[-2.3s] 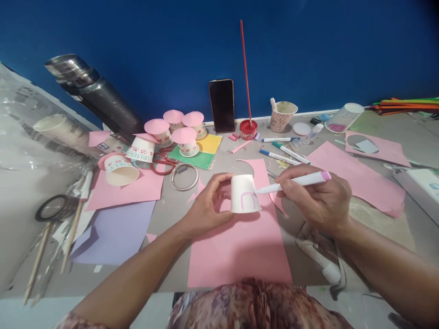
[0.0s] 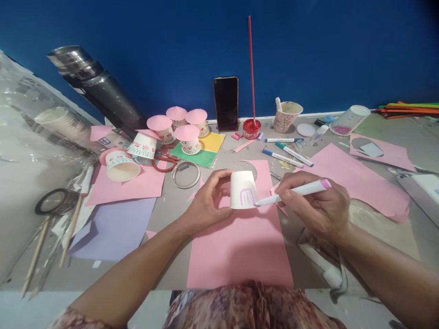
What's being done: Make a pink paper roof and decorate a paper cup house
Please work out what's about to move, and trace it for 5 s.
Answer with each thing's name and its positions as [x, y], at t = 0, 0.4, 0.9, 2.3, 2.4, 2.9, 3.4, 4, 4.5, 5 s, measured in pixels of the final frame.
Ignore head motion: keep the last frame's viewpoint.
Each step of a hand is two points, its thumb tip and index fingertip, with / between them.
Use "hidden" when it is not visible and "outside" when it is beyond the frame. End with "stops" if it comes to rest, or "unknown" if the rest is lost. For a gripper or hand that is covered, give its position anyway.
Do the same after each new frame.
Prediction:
white marker with pink end: [295, 193] [294, 195] [288, 193] [293, 191] [294, 194] [292, 193] [294, 192] [294, 195] [289, 201] [289, 197]
right hand: [282, 188]/[278, 197] [280, 190]/[277, 200] [278, 192]/[272, 197] [281, 189]/[277, 197] [281, 189]/[276, 199] [281, 190]/[276, 200] [282, 191]/[278, 199] [280, 193]/[275, 201] [276, 199]/[271, 208] [277, 194]/[272, 203]

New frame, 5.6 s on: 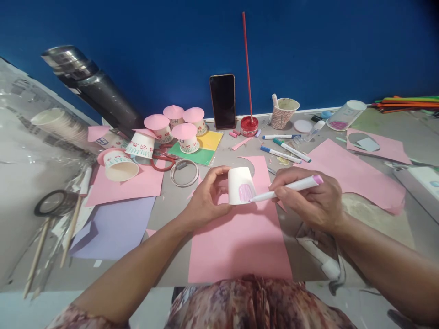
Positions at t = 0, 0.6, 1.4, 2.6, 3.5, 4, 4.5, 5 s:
white marker with pink end: [287, 189] [290, 178] [288, 179] [285, 186] [284, 187] [282, 188] [284, 187] [287, 185]
left hand: [239, 206]/[233, 173] [238, 203]/[230, 170] [232, 195]/[225, 164] [236, 200]/[231, 168] [234, 204]/[233, 170] [235, 205]/[234, 171] [234, 206]/[233, 170] [237, 202]/[232, 170]
right hand: [275, 186]/[272, 195] [280, 175]/[276, 184] [277, 177]/[273, 177] [274, 187]/[266, 190] [271, 189]/[264, 191] [269, 191]/[264, 194] [271, 190]/[266, 192] [274, 187]/[267, 191]

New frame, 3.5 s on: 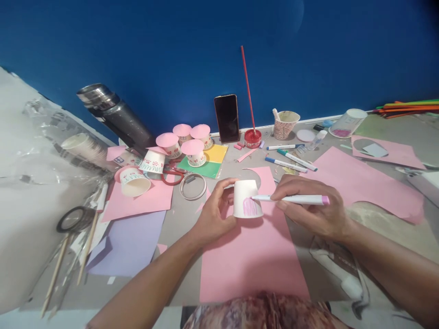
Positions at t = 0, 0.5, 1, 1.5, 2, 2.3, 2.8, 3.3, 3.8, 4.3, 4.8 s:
white paper cup with pink drawing: [247, 199] [247, 200] [248, 200] [246, 197] [243, 192] [247, 194] [250, 198] [239, 190] [244, 196] stops
white marker with pink end: [292, 199] [290, 200] [292, 199] [294, 197] [303, 172] [269, 179] [263, 181] [294, 182] [285, 190] [282, 188] [281, 188]
left hand: [243, 216]/[241, 182] [244, 217]/[241, 183] [243, 218]/[240, 183] [246, 215]/[240, 182] [244, 213]/[234, 181] [247, 217]/[239, 182] [248, 217]/[241, 181] [238, 207]/[233, 178] [240, 211]/[240, 180] stops
right hand: [280, 201]/[273, 204] [277, 203]/[273, 207] [280, 202]/[274, 204] [282, 199]/[275, 203] [287, 175]/[279, 168] [262, 216]/[255, 173] [259, 217]/[251, 180] [283, 179]/[275, 181] [277, 190]/[276, 189] [274, 192]/[271, 191] [271, 192]/[270, 190]

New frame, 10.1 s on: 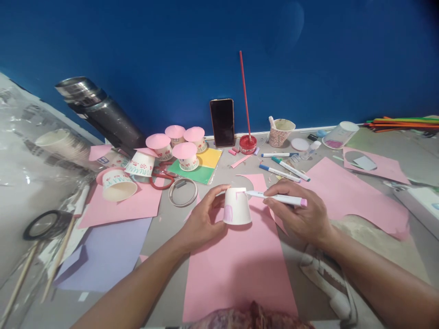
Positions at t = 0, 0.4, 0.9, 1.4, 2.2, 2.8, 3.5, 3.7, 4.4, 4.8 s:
right hand: [267, 197]/[266, 200] [267, 198]/[266, 201] [267, 201]/[265, 205] [262, 206]/[262, 206] [268, 201]/[266, 206] [269, 197]/[267, 200] [270, 198]/[266, 204] [268, 196]/[267, 201] [268, 199]/[266, 203] [265, 204]/[263, 208]

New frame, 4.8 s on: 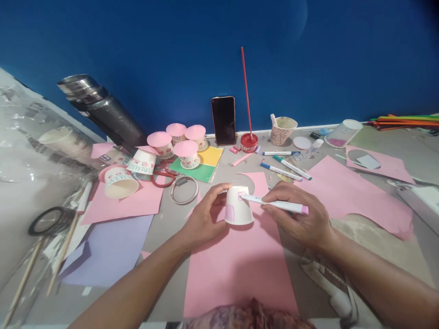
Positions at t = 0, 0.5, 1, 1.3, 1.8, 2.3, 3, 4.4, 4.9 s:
white paper cup with pink drawing: [239, 206] [239, 206] [238, 205] [239, 206] [238, 205] [239, 205] [236, 196] [264, 243] [222, 189]
white marker with pink end: [275, 204] [279, 200] [280, 200] [277, 201] [278, 204] [281, 203] [275, 201] [280, 203] [292, 174]
left hand: [230, 221]/[233, 188] [231, 221]/[234, 187] [233, 219]/[234, 188] [232, 219]/[234, 188] [233, 219]/[234, 188] [233, 219]/[233, 187] [238, 221]/[223, 187] [229, 242]/[274, 233] [224, 207]/[211, 174]
right hand: [266, 202]/[264, 206] [270, 198]/[268, 203] [269, 198]/[269, 202] [266, 200]/[267, 201] [267, 201]/[267, 208] [270, 201]/[268, 205] [260, 204]/[260, 198] [268, 218]/[261, 207] [295, 168]/[283, 169]

